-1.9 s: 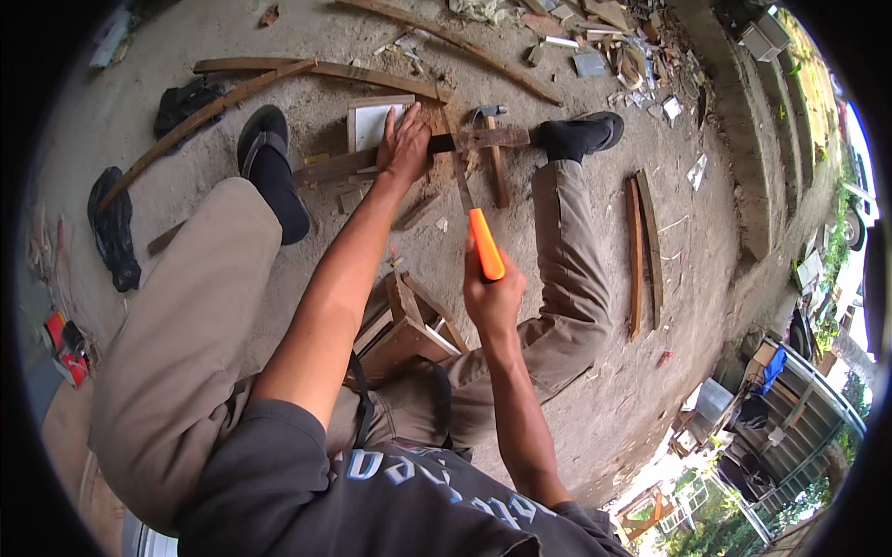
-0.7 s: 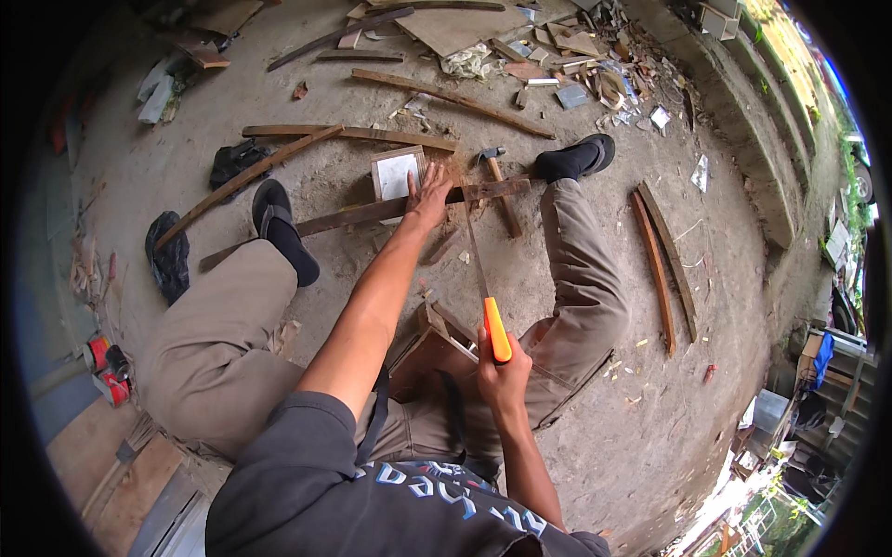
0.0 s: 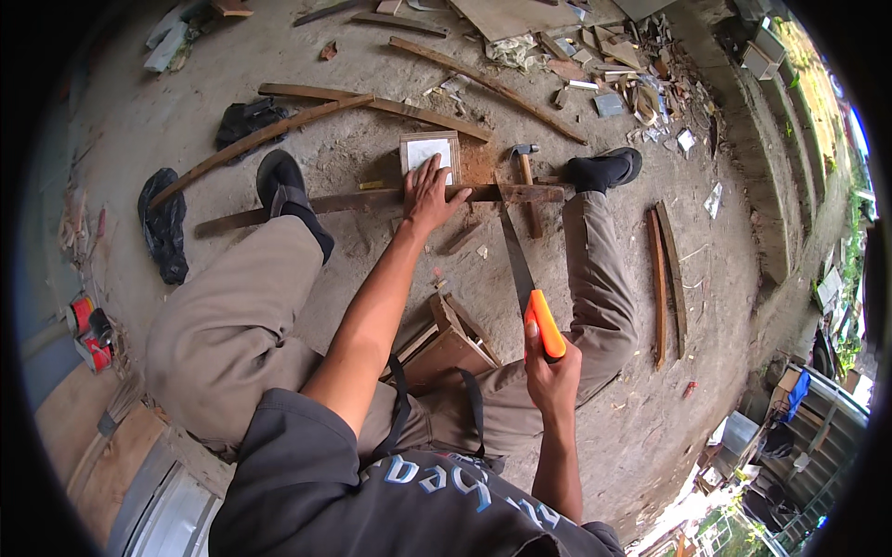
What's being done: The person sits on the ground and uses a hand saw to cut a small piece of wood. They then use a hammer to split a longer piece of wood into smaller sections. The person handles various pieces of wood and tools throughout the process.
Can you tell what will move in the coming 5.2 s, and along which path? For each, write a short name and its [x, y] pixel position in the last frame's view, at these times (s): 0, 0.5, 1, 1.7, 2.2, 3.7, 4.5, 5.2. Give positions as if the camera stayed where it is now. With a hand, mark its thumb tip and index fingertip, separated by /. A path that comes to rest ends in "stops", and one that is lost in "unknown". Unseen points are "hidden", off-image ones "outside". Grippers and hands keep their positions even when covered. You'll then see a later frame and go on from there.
hand saw with orange handle: [525, 285] [513, 243] [511, 224] [513, 252] [519, 258] [506, 292] stops
dark brown wooden plank: [374, 199] [382, 198] [380, 197] [372, 197] [363, 197] [416, 183] [379, 50] [217, 92]
left hand: [467, 191]/[446, 170] [470, 192]/[447, 157] [470, 189]/[445, 152] [460, 187]/[436, 150] [461, 186]/[440, 149] [387, 177]/[389, 201] [412, 48]/[418, 14] [200, 74]/[210, 70]
right hand: [531, 325]/[532, 344] [507, 279]/[512, 298] [503, 248]/[507, 265] [506, 289]/[509, 302] [508, 291]/[508, 305] [530, 191]/[562, 169] unknown

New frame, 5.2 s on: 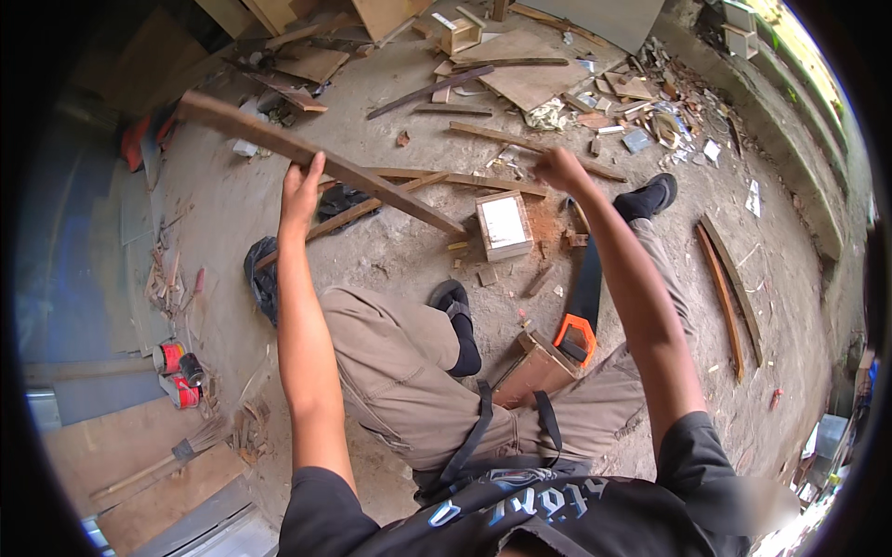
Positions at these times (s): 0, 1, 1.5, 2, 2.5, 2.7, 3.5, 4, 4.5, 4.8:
dark brown wooden plank: [334, 167] [312, 171] [327, 160] [333, 167] [340, 146] [352, 131] [381, 141] [393, 148] [390, 151] [330, 159]
narrow brown wooden plank: [351, 213] [376, 201] [374, 89] [397, 125] [427, 114] [408, 128] [427, 134] [432, 145] [425, 138] [347, 144]
left hand: [322, 152]/[324, 152] [299, 160]/[305, 169] [336, 142]/[338, 139] [347, 132]/[345, 120] [354, 107]/[387, 108] [368, 96]/[400, 96] [415, 103]/[423, 101] [441, 123]/[443, 109] [438, 101]/[434, 100] [304, 103]/[312, 98]
right hand: [528, 165]/[531, 169] [442, 175]/[443, 166] outside outside outside [360, 2]/[380, 5] [388, 6]/[384, 14] [354, 21]/[355, 22] [450, 31]/[438, 29] [462, 214]/[483, 178]

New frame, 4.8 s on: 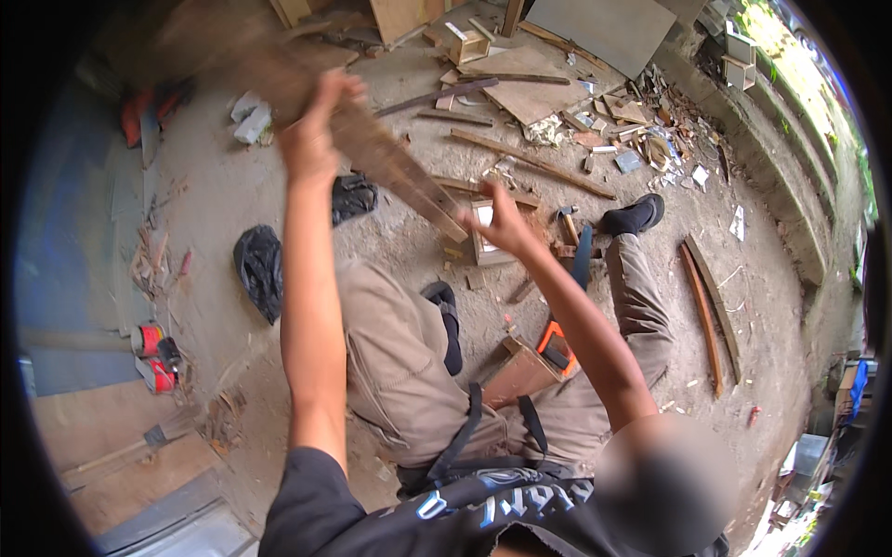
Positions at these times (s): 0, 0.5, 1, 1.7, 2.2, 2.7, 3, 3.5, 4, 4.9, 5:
dark brown wooden plank: [348, 139] [291, 209] [326, 194] [394, 197] [399, 209] stops
narrow brown wooden plank: [362, 130] [294, 193] [329, 175] [402, 191] [410, 205] stops
left hand: [332, 82]/[338, 80] [207, 183]/[227, 178] [290, 154]/[309, 155] [286, 159]/[288, 163] [404, 133]/[399, 133] [587, 217]/[585, 212] [599, 249]/[595, 246] [671, 209]/[663, 203] [660, 221]/[656, 214] [616, 192]/[610, 186] [611, 188]/[604, 182]
right hand: [461, 212]/[484, 179] [441, 238]/[442, 195] [458, 276]/[467, 226] [428, 247]/[443, 233] [503, 215]/[520, 205] [671, 262]/[686, 259] [652, 308]/[662, 310] [701, 301]/[708, 300] [687, 311]/[693, 298] [688, 299]/[701, 280] [686, 303]/[700, 283]

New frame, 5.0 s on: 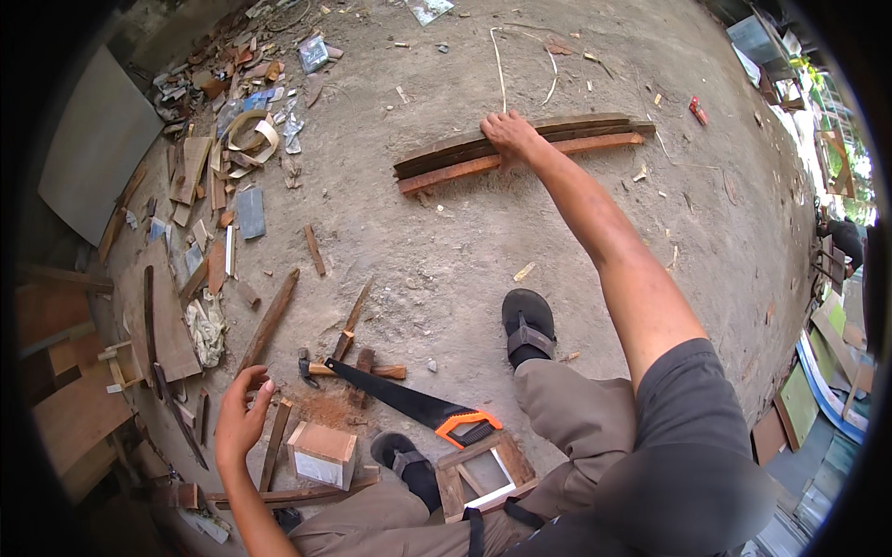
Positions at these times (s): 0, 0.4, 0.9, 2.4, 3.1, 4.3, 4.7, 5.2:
bunch of reddish and brown wooden sticks: [523, 146] [525, 182] [454, 202] [215, 306] [218, 292] stops
left hand: [270, 385]/[264, 371] [255, 431]/[246, 415] [243, 492]/[232, 474] [260, 547]/[253, 534] [344, 509]/[346, 505] [365, 515]/[363, 512] [353, 502]/[353, 500] [330, 477]/[338, 464]
right hand: [505, 168]/[487, 127] [506, 215]/[485, 179] [437, 250]/[403, 224] [267, 413]/[253, 380] [351, 448]/[355, 427] [367, 486]/[355, 470] [359, 481]/[338, 467] [350, 482]/[346, 467]

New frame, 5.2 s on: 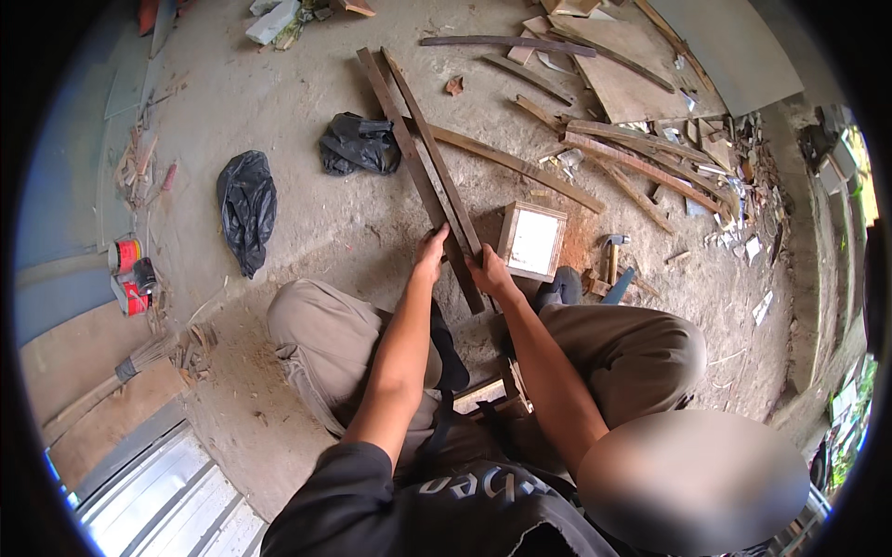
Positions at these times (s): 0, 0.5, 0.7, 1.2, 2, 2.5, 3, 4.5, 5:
dark brown wooden plank: [421, 181] [353, 179] [309, 129] [364, 120] [391, 107] [341, 133] [325, 147] [309, 204] [298, 160]
narrow brown wooden plank: [433, 156] [465, 115] [488, 87] [481, 101] [453, 80] [400, 71] [360, 111] [353, 165] [344, 125]
left hand: [444, 221]/[445, 227] [380, 223]/[392, 234] [362, 204]/[363, 203] [373, 184]/[372, 166] [374, 153]/[413, 149] [292, 178]/[357, 149] [237, 178]/[340, 112] [269, 132]/[250, 145] [336, 152]/[324, 138]
right hand: [463, 257]/[476, 249] [465, 229]/[469, 229] [471, 183]/[484, 168] [448, 173]/[466, 153] [422, 173]/[436, 132] [390, 199]/[389, 143] [369, 221]/[389, 167] [335, 271]/[344, 193] [362, 252]/[367, 190]

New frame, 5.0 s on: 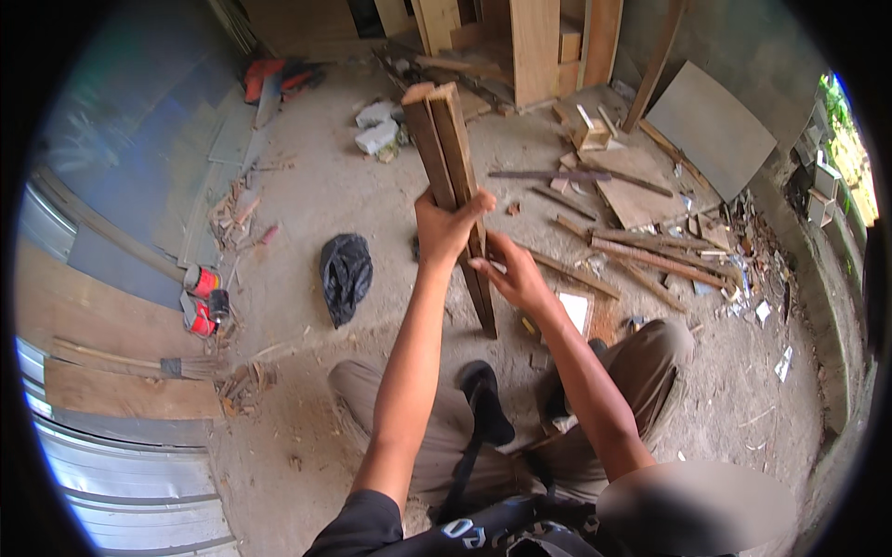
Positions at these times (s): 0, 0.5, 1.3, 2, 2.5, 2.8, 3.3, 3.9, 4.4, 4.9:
dark brown wooden plank: [449, 209] [472, 222] [472, 224] [496, 224] [496, 225] [429, 212] [346, 245] [390, 253] [403, 249] [427, 271]
narrow brown wooden plank: [468, 202] [493, 216] [493, 218] [514, 224] [513, 225] [442, 204] [350, 230] [407, 202] [440, 191] [438, 190]
left hand: [488, 192]/[476, 192] [523, 233]/[509, 227] [515, 217]/[503, 218] [521, 273]/[521, 257] [523, 266]/[517, 262] [468, 229]/[469, 239] [301, 223]/[348, 221] [347, 248]/[389, 233] [369, 235]/[411, 239] [411, 225]/[435, 220]
right hand: [474, 263]/[479, 234] [492, 283]/[496, 248] [516, 187]/[535, 112] [463, 116]/[479, 117] [462, 112]/[478, 99] [516, 200]/[524, 167] [463, 315]/[488, 292] [474, 290]/[494, 278] [481, 276]/[491, 275] [474, 279]/[491, 271]

